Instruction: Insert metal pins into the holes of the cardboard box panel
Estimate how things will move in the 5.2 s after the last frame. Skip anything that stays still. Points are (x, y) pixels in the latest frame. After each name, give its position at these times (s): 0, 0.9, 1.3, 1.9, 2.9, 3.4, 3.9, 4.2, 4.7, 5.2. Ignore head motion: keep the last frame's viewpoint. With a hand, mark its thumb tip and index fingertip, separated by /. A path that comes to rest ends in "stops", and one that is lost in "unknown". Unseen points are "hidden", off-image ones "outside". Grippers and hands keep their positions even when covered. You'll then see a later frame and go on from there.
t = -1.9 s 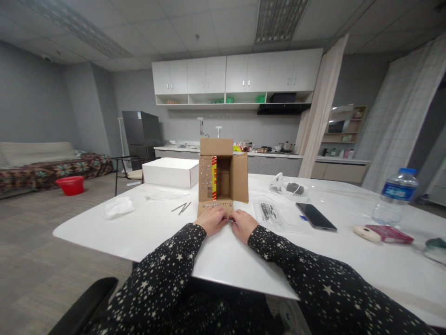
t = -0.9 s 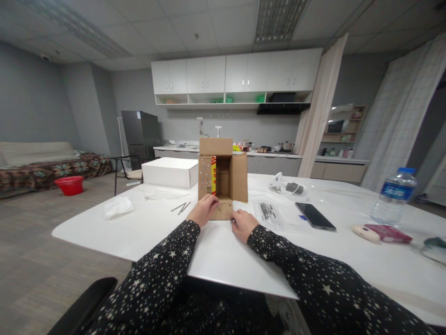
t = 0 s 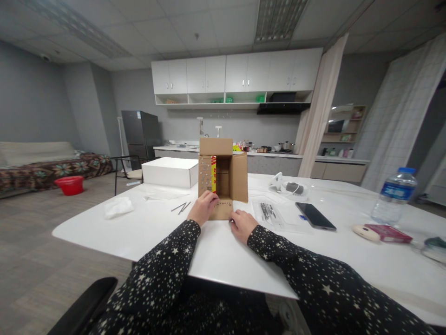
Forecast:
left hand: (217, 199)/(218, 201) (219, 200)/(220, 202) (219, 200)/(219, 201) (220, 205)/(221, 203) (226, 223)/(227, 221) (226, 221)/(225, 223) (224, 224)/(224, 223) (224, 225)/(223, 225) (224, 225)/(222, 225) (224, 221)/(223, 222)

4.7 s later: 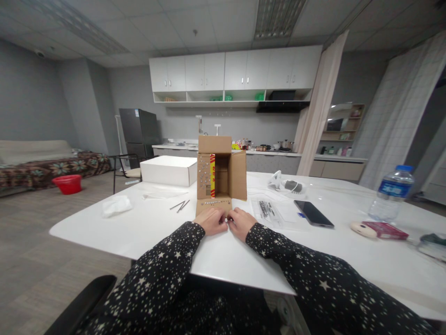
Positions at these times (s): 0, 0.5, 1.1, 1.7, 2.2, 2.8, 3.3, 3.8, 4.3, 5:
left hand: (224, 224)/(222, 224) (224, 219)/(223, 221) (224, 220)/(222, 221) (224, 215)/(223, 215) (224, 212)/(225, 211) (222, 205)/(225, 203) (226, 209)/(230, 207) (224, 209)/(226, 208) (224, 207)/(224, 207) (221, 204)/(220, 204)

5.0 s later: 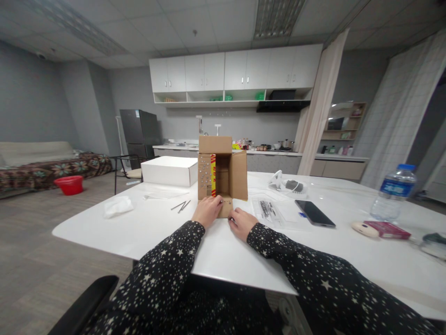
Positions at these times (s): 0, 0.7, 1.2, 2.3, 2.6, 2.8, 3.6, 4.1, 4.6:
left hand: (222, 204)/(221, 204) (222, 203)/(222, 203) (224, 203)/(225, 202) (221, 202)/(222, 202) (222, 202)/(222, 202) (221, 201)/(222, 201) (223, 201)/(226, 194) (224, 202)/(225, 198) (223, 202)/(223, 201)

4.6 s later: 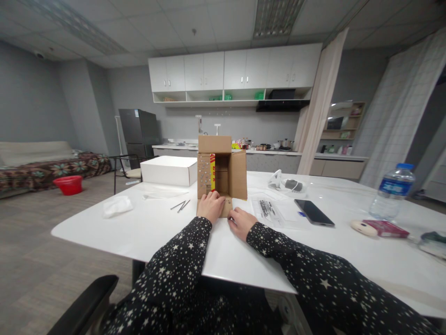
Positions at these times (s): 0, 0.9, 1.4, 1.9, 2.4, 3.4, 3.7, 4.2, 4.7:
left hand: (224, 202)/(224, 201) (223, 201)/(223, 201) (222, 202)/(222, 202) (220, 202)/(221, 202) (218, 201)/(217, 202) (212, 199)/(211, 201) (213, 199)/(211, 201) (211, 200)/(211, 201) (206, 200)/(206, 200)

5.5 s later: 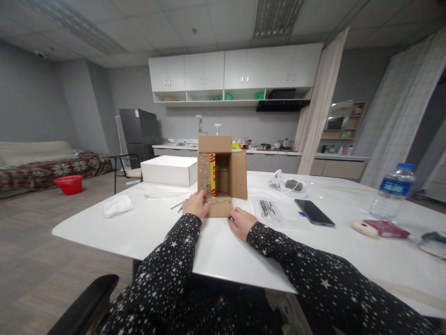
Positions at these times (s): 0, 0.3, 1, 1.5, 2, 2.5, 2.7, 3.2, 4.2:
thin metal pin: hidden hidden hidden hidden (210, 202) (213, 199) (219, 206) (223, 211) (226, 217)
left hand: (205, 204)/(206, 199) (205, 203)/(206, 199) (207, 204)/(209, 200) (208, 202)/(210, 200) (208, 202)/(208, 202) (211, 199)/(212, 199) (215, 205)/(216, 204) (216, 210)/(217, 209) (220, 217)/(223, 218)

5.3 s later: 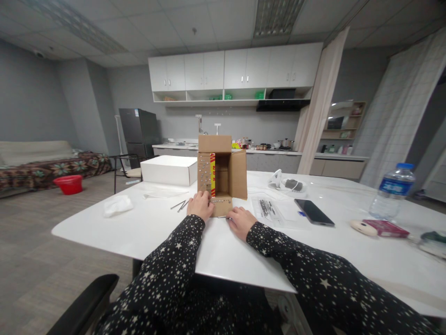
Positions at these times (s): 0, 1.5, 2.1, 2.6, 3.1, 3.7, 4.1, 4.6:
thin metal pin: hidden hidden (213, 201) (212, 197) (225, 205) (227, 212) stops
left hand: (211, 203)/(210, 200) (210, 203)/(212, 200) (210, 202)/(211, 201) (211, 195)/(212, 194) (220, 205)/(222, 204) (222, 212)/(224, 212) (222, 213)/(224, 215) (223, 214)/(225, 216)

